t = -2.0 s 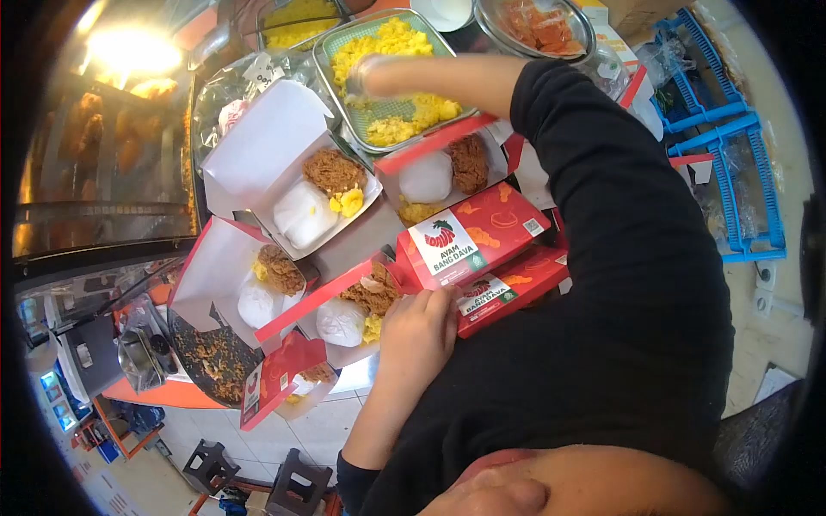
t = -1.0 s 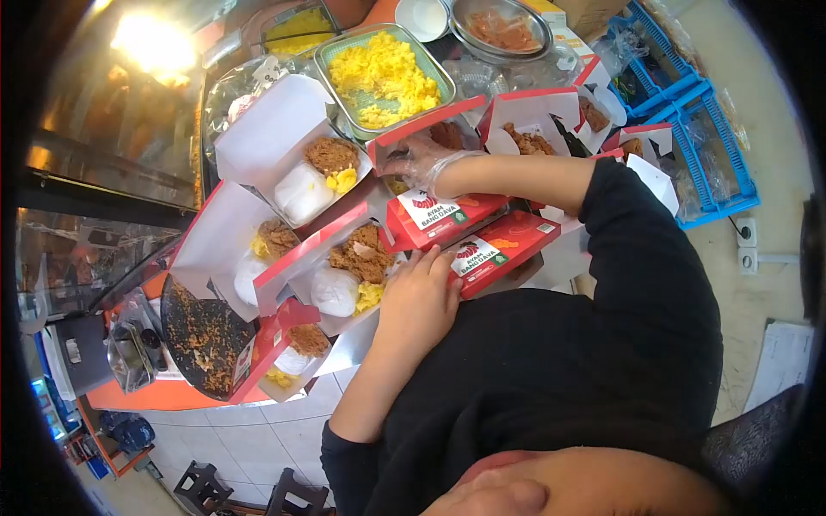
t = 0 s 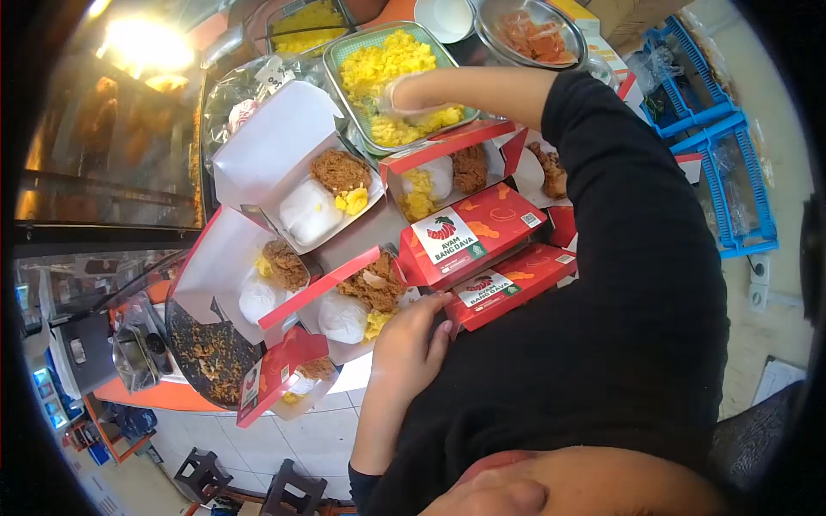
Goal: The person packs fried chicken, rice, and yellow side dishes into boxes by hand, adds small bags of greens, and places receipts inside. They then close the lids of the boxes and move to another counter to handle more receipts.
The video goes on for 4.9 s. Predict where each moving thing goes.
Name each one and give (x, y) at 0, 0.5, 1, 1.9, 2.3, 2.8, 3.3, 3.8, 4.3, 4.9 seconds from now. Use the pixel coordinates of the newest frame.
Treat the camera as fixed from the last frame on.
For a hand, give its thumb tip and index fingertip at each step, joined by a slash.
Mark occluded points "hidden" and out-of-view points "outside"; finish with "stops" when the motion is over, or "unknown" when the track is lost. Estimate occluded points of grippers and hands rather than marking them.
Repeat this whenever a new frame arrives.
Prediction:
small dark scoop: (407, 106) (405, 72) (486, 253) (453, 265) (466, 233) (408, 132) (377, 84) (610, 228) (511, 327) (424, 74)
red and white chicken box: (512, 286) (512, 286) (512, 286) (512, 286) (518, 295) (495, 286) (510, 285) (517, 308) (511, 320) (508, 296)
left hand: (448, 323)/(447, 297) (448, 289)/(444, 257) (467, 310)/(446, 270) (462, 346)/(458, 316) (480, 343)/(496, 313) (451, 312)/(454, 288) (457, 316)/(460, 292) (465, 320)/(471, 317) (463, 353)/(470, 334) (444, 344)/(445, 338)
right hand: (383, 110)/(383, 105) (392, 73)/(385, 62) (493, 255)/(471, 235) (460, 283)/(436, 266) (480, 237)/(440, 204) (357, 80)/(361, 81) (376, 94)/(379, 84) (620, 225)/(604, 189) (504, 337)/(507, 310) (423, 85)/(424, 82)

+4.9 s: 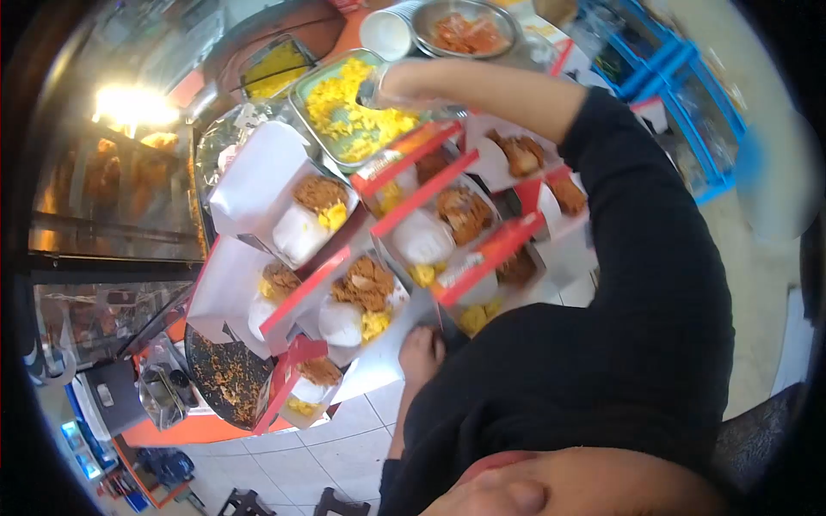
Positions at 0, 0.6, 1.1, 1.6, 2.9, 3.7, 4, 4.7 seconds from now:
small dark scoop: (370, 93) (343, 118) (523, 131) (509, 126) (578, 132) (557, 111) hidden hidden
right hand: (371, 102)/(374, 99) (349, 131)/(339, 121) (517, 121)/(498, 117) (519, 141)/(492, 111) (585, 139)/(556, 109) (579, 134)/(543, 75) (352, 97)/(358, 90) (353, 102)/(350, 103)

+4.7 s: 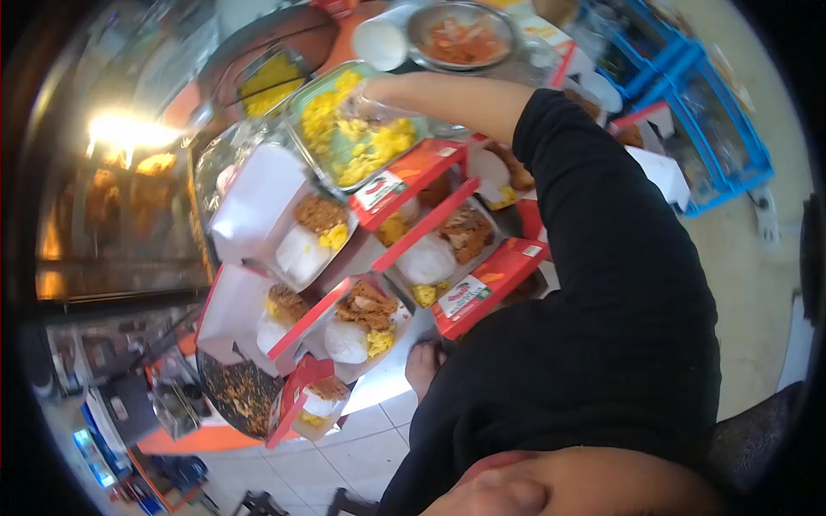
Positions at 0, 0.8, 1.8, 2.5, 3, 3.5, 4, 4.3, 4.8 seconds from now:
small dark scoop: hidden (641, 224) hidden (601, 39) (656, 153) (662, 131) hidden hidden hidden
red and white chicken box: (661, 178) (661, 178) (661, 178) (661, 178) (656, 226) (646, 231) stops
left hand: (441, 351)/(436, 342) (440, 349)/(437, 340) (436, 349)/(430, 342) (628, 219)/(630, 197) (652, 243)/(656, 226) (631, 278)/(630, 244) (423, 398)/(404, 383) (410, 375)/(391, 363) (441, 364)/(417, 348)
right hand: (348, 120)/(345, 121) (643, 242)/(648, 214) (328, 162)/(314, 149) (626, 46)/(611, 39) (669, 160)/(666, 135) (683, 154)/(664, 113) (321, 118)/(316, 108) (356, 155)/(350, 152) (388, 73)/(392, 82)

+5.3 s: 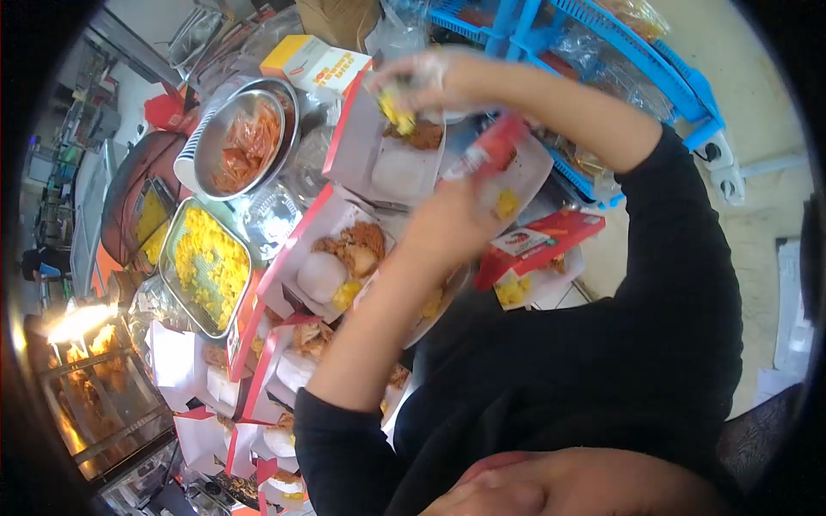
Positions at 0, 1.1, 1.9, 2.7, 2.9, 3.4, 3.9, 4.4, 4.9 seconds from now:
small dark scoop: (398, 103) (204, 279) stops
white paper receipt: hidden hidden hidden outside outside outside outside outside (163, 487)
large clear plastic bag of greens: (152, 307) (152, 307) (152, 307) (152, 307) (152, 307) (152, 307) (152, 307) (161, 333) (172, 328)
left hand: (490, 218)/(463, 183) outside unknown
right hand: (396, 103)/(372, 92) (202, 412)/(172, 387) outside/(286, 510) (570, 515)/(578, 511) (602, 479)/(611, 470) (491, 425)/(477, 411) (127, 363)/(126, 356) (164, 371)/(163, 359) (191, 368)/(194, 365)

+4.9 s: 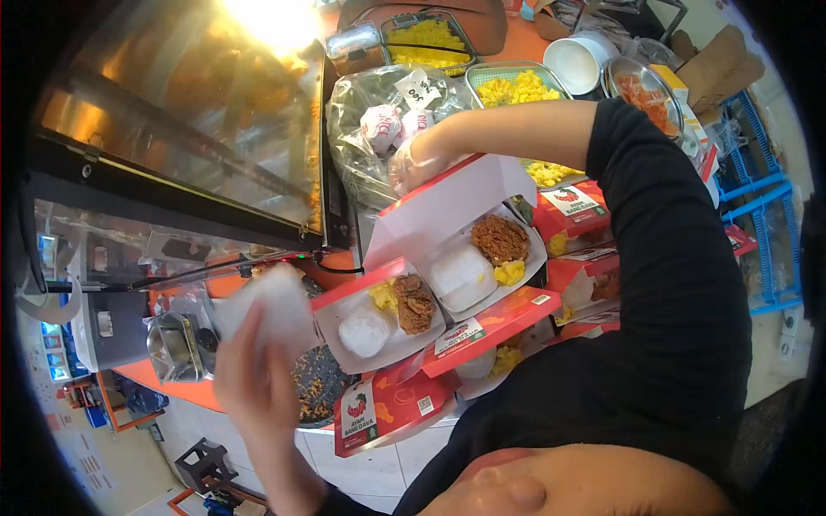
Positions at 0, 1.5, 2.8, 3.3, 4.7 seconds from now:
white paper receipt: (268, 316) (344, 144) (326, 126) (380, 103) (359, 141)
large clear plastic bag of greens: (381, 135) (393, 120) (413, 124) (430, 120) (394, 126)
left hand: (276, 343)/(256, 301) (361, 177)/(383, 162) (349, 149)/(357, 134) (405, 129)/(408, 116) (370, 173)/(372, 165)
right hand: (420, 187)/(414, 189) (428, 136)/(424, 128) (383, 77)/(387, 72) (432, 97)/(429, 102) (394, 151)/(386, 152)

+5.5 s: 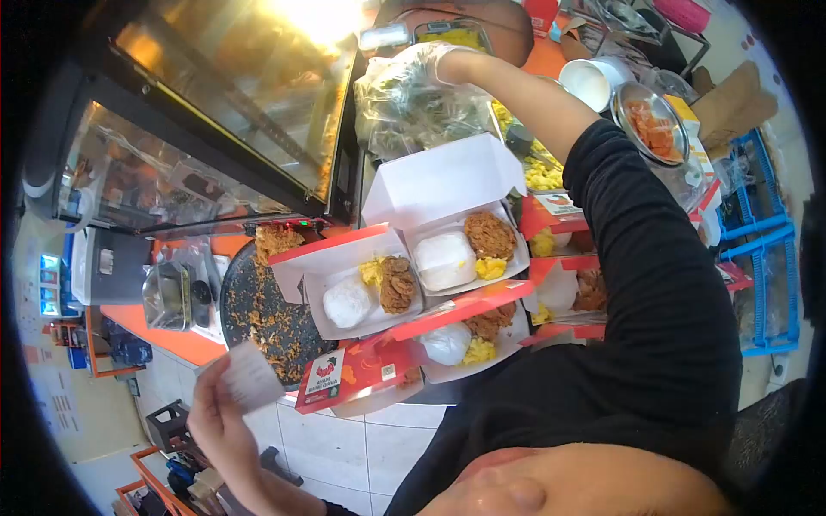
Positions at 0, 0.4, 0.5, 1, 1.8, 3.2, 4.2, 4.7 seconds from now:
white paper receipt: (250, 378) (310, 407) (315, 417) (345, 96) (341, 106) (309, 306) (322, 272) (375, 351)
bunch of small bags of greens: hidden (436, 51) (431, 42) (430, 72) (585, 15) (482, 356) (563, 387) (595, 374)
small bag of greens: hidden hidden hidden hidden hidden (346, 297) (378, 296) (369, 383)
left hand: (218, 381)/(223, 360) (291, 418)/(292, 397) (297, 427)/(296, 406) (400, 111)/(371, 103) (379, 116)/(368, 119) (310, 266)/(299, 272) (350, 306)/(341, 295) (368, 385)/(378, 369)
right hand: (405, 65)/(393, 61) (435, 38)/(429, 32) (435, 18)/(429, 11) (452, 49)/(434, 46) (605, 40)/(585, 11) (455, 369)/(477, 292) (547, 404)/(573, 346) (580, 390)/(613, 337)

